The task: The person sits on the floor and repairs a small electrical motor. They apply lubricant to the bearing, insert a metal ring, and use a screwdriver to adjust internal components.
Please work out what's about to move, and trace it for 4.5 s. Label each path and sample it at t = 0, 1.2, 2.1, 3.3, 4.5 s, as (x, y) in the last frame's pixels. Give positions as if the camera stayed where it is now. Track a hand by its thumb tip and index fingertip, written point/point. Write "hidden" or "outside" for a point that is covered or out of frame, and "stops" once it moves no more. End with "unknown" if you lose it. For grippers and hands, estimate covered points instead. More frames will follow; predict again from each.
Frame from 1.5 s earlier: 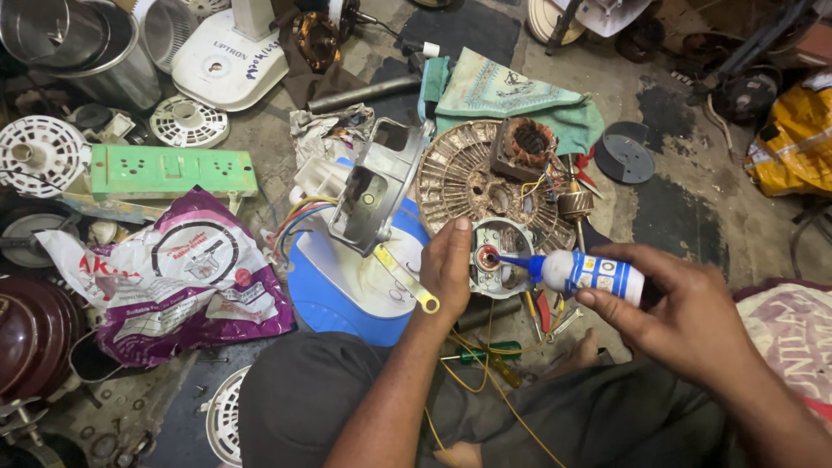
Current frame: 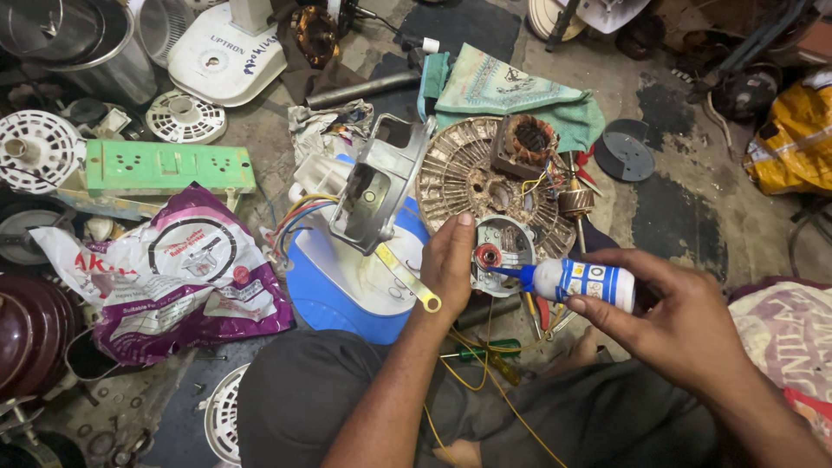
white oil bottle with blue nozzle: (577, 281) (580, 280) (574, 282) (595, 279) (592, 271)
right hand: (573, 302)/(590, 263) (577, 301)/(592, 261) (572, 302)/(588, 263) (590, 299)/(606, 258) (586, 294)/(602, 252)

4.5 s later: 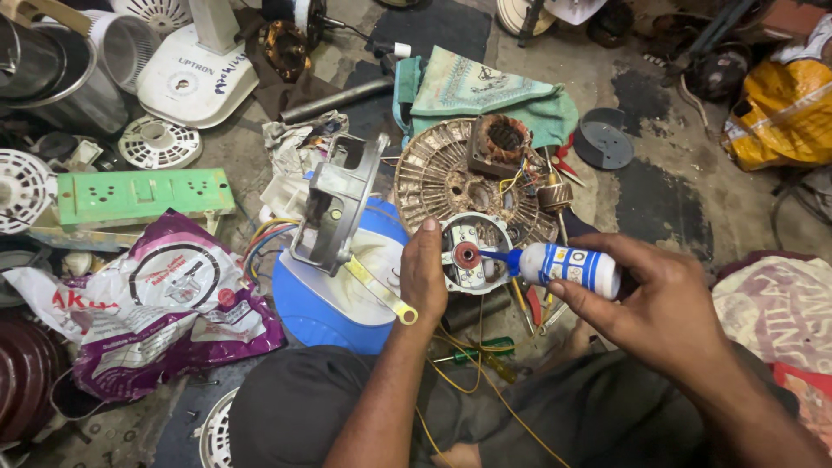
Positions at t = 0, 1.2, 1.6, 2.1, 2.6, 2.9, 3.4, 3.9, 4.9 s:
white oil bottle with blue nozzle: (563, 266) (674, 246) (655, 247) stops
round silver motor end cover: (474, 254) (424, 259) (423, 251) (413, 238) (422, 235) (464, 246) (480, 266) stops
dark metal bearing retainer ring: hidden (516, 240) (516, 240) (512, 235) (601, 251) (559, 269) (483, 265) stops
left hand: (427, 222)/(452, 239) (373, 242)/(412, 230) (371, 237)/(404, 223) (360, 229)/(393, 213) (366, 221)/(403, 211) (421, 233)/(439, 218) (442, 237)/(463, 232) (444, 237)/(465, 234) (449, 236)/(467, 234)
right hand: (561, 288)/(575, 245) (659, 261)/(679, 244) (708, 239)/(724, 213) (530, 247)/(519, 217) (612, 253)/(608, 245) (584, 281)/(578, 266) (506, 255)/(492, 242) (500, 262)/(483, 244) (484, 288)/(481, 249)

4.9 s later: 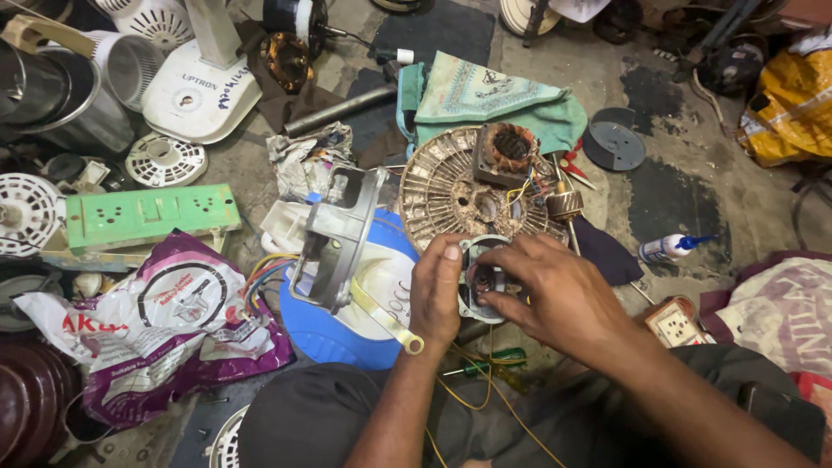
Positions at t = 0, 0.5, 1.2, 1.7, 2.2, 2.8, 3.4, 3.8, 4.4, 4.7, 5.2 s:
round silver motor end cover: (489, 278) (490, 277) (488, 279) (487, 278) (483, 276) (456, 256) stops
dark metal bearing retainer ring: (486, 279) (513, 291) (480, 281) (479, 275) (474, 278) (453, 255) stops
yellow-handled screwdriver: (510, 378) (510, 378) (510, 378) (510, 378) (510, 378) (510, 378) (510, 378) (510, 378) (504, 373) (520, 352) (560, 238)
left hand: (453, 248)/(471, 243) (448, 248)/(469, 242) (451, 250)/(472, 245) (449, 249)/(469, 245) (447, 249)/(466, 241) (429, 251)/(441, 222) stops
right hand: (491, 301)/(487, 261) (532, 299)/(527, 284) (494, 280)/(480, 265) (484, 273)/(489, 257) (482, 285)/(481, 266) (558, 260)/(558, 251) (535, 266)/(532, 253) (536, 259)/(531, 244) (520, 386)/(530, 376) (534, 364)/(541, 356) (570, 236)/(570, 225)

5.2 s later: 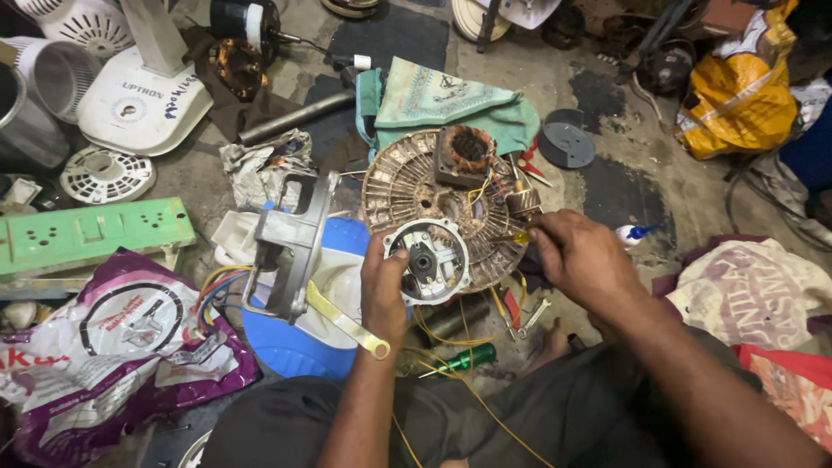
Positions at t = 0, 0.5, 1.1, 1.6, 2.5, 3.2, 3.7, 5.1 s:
round silver motor end cover: (426, 261) (427, 260) (429, 262) (430, 262) (443, 258) (447, 267) stops
yellow-handled screwdriver: (523, 237) (513, 203) (527, 200) (563, 208) (534, 229) (468, 259) (468, 263) hidden
left hand: (396, 255)/(407, 231) (398, 253)/(410, 232) (400, 254)/(411, 231) (402, 254)/(412, 232) (436, 264)/(420, 231) (438, 261)/(425, 238) (443, 265)/(425, 237) (439, 271)/(423, 239)
right hand: (532, 234)/(531, 224) (511, 190)/(511, 186) (522, 199)/(527, 199) (537, 194)/(556, 200) (512, 244)/(513, 235) (448, 260)/(446, 247) stops

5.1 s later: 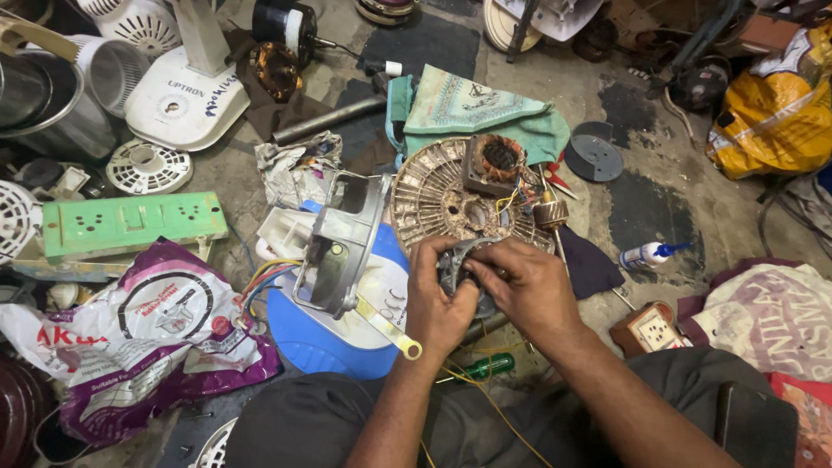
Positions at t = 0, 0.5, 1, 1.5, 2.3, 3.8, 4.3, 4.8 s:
round silver motor end cover: (473, 276) (471, 275) (480, 278) (481, 279) (482, 281) (453, 271) (456, 272) (472, 278)
dark metal bearing retainer ring: hidden hidden (471, 270) (473, 270) (477, 277) (455, 273) (458, 273) (467, 277)
yellow-handled screwdriver: hidden hidden (596, 264) (540, 285) (529, 330) hidden hidden (552, 313)
left hand: (465, 278)/(452, 245) (466, 277)/(453, 245) (472, 268)/(454, 244) (474, 269)/(456, 247) (429, 259)/(452, 249) (423, 273)/(451, 256) (422, 276)/(444, 259) (417, 265)/(449, 254)
right hand: (470, 270)/(475, 256) (467, 263)/(471, 250) (616, 273)/(615, 271) (539, 295)/(536, 271) (483, 280)/(489, 260) (468, 314)/(474, 293) (474, 313)/(476, 289) (524, 309)/(524, 297)

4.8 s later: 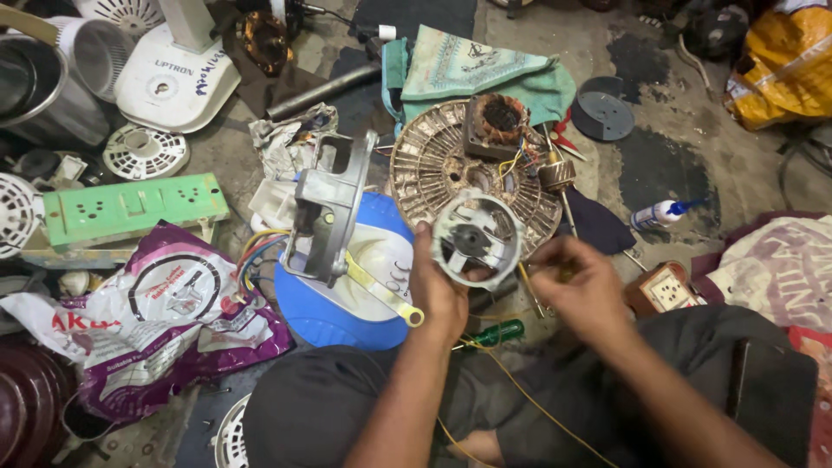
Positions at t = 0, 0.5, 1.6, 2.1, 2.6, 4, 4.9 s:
round silver motor end cover: (476, 241) (493, 251) (487, 245) stops
yellow-handled screwdriver: (559, 272) (593, 252) hidden hidden hidden hidden hidden
left hand: (419, 230)/(451, 218) (429, 231)/(457, 224) (433, 230)/(457, 222) (436, 227)/(464, 223) stops
right hand: (530, 270)/(530, 257) (548, 246)/(540, 231) (488, 247)/(484, 229) (488, 244)/(488, 227) (489, 245)/(488, 228) (487, 245)/(486, 229) (488, 239)/(491, 224)

